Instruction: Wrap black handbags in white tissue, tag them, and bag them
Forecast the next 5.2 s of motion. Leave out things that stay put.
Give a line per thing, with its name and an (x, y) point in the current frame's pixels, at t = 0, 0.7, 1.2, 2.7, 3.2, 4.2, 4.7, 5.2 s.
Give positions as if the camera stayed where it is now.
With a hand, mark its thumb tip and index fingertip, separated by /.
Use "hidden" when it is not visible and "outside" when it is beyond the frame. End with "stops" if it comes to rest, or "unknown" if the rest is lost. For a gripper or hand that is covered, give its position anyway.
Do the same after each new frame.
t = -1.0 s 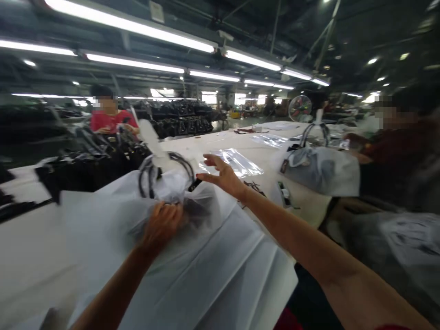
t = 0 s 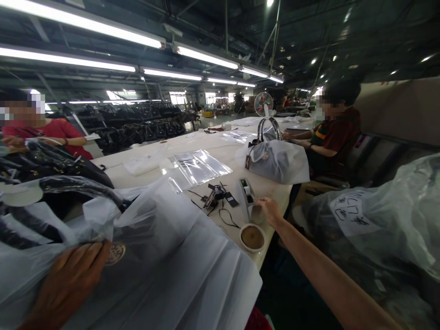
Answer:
black handbag wrapped in white tissue: (86, 252) (84, 260) (74, 264) (84, 257) (95, 250) (97, 262) stops
black hang tag with cord: hidden hidden hidden hidden hidden (211, 201) (201, 198) (173, 285)
left hand: (98, 261)/(110, 244) (94, 266)/(107, 241) (100, 267)/(106, 250) (92, 265)/(101, 241) (90, 271)/(101, 246) unknown

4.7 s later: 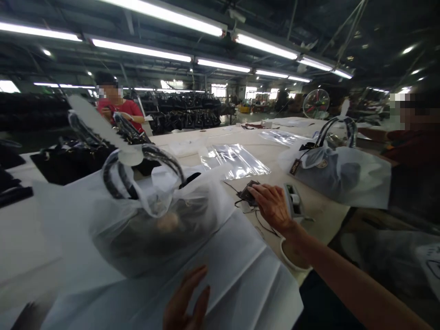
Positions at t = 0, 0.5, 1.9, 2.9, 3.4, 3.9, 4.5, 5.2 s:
black handbag wrapped in white tissue: (157, 225) (157, 225) (157, 225) (157, 225) (163, 223) (172, 215) (165, 211) (168, 213)
black hang tag with cord: (250, 192) (224, 274) (222, 281) outside outside (181, 325) (160, 251) (163, 255)
left hand: (205, 287)/(206, 266) (198, 329)/(197, 294) outside outside (95, 244)/(100, 211) (126, 254)/(134, 252) (102, 220)/(117, 210) (120, 208)/(132, 203)
right hand: (256, 197)/(247, 189) (235, 279)/(219, 272) (231, 287)/(216, 279) outside/(179, 314) (154, 325)/outside (154, 276)/(159, 285) (139, 205)/(137, 214) (135, 206)/(132, 210)

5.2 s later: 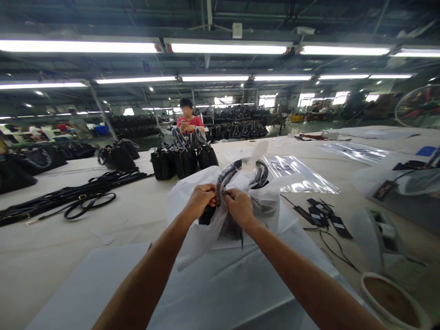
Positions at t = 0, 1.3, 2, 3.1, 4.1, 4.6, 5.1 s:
black hang tag with cord: (241, 237) (225, 228) (238, 234) (235, 231) (229, 227) (232, 223) (233, 228)
left hand: (217, 193)/(222, 191) (207, 182)/(206, 186) (211, 202)/(212, 205) (217, 221)/(215, 222) (218, 221)/(220, 218) (210, 221)/(209, 224) (212, 213)/(215, 209)
right hand: (223, 194)/(220, 196) (221, 195)/(222, 196) (222, 205)/(219, 208) (223, 212)/(222, 200) (223, 230)/(226, 222) (231, 229)/(232, 229) (233, 234)/(234, 234)

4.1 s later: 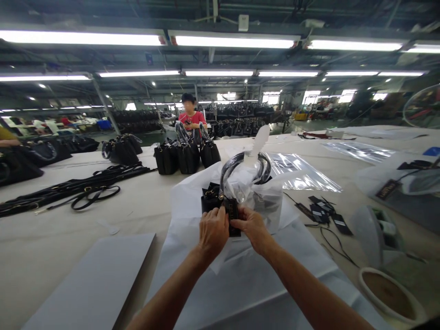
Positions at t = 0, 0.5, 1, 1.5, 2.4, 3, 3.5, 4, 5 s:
black hang tag with cord: (234, 220) (237, 217) (238, 221) (240, 223) (246, 219) (236, 220) (233, 211) (231, 209) (227, 201)
left hand: (223, 214)/(224, 211) (216, 214)/(214, 217) (217, 206)/(220, 203) (221, 207)/(223, 205) (220, 204)/(222, 209) (222, 210)/(224, 215) (220, 219)/(216, 220) (225, 226)/(218, 226) (220, 212)/(223, 209)
right hand: (229, 222)/(231, 215) (236, 221)/(237, 221) (238, 226)/(239, 227) (240, 228)/(241, 227) (251, 224)/(249, 223) (234, 224)/(236, 223) (230, 213)/(232, 212) (225, 223)/(227, 223) (222, 208)/(220, 219)

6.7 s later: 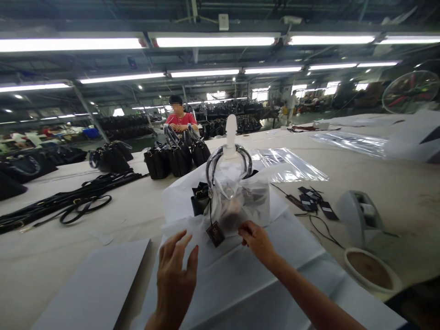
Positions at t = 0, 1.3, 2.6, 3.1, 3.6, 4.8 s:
black handbag wrapped in white tissue: (234, 202) (272, 189) outside (379, 170) stops
black hang tag with cord: (215, 234) (247, 202) hidden (346, 167) stops
white tissue sheet: (234, 275) (234, 275) (234, 275) (234, 275) (239, 249) (243, 299)
left hand: (197, 250)/(196, 237) (284, 90)/(289, 103) outside unknown
right hand: (239, 232)/(238, 234) (318, 227)/(363, 196) (439, 228)/outside unknown

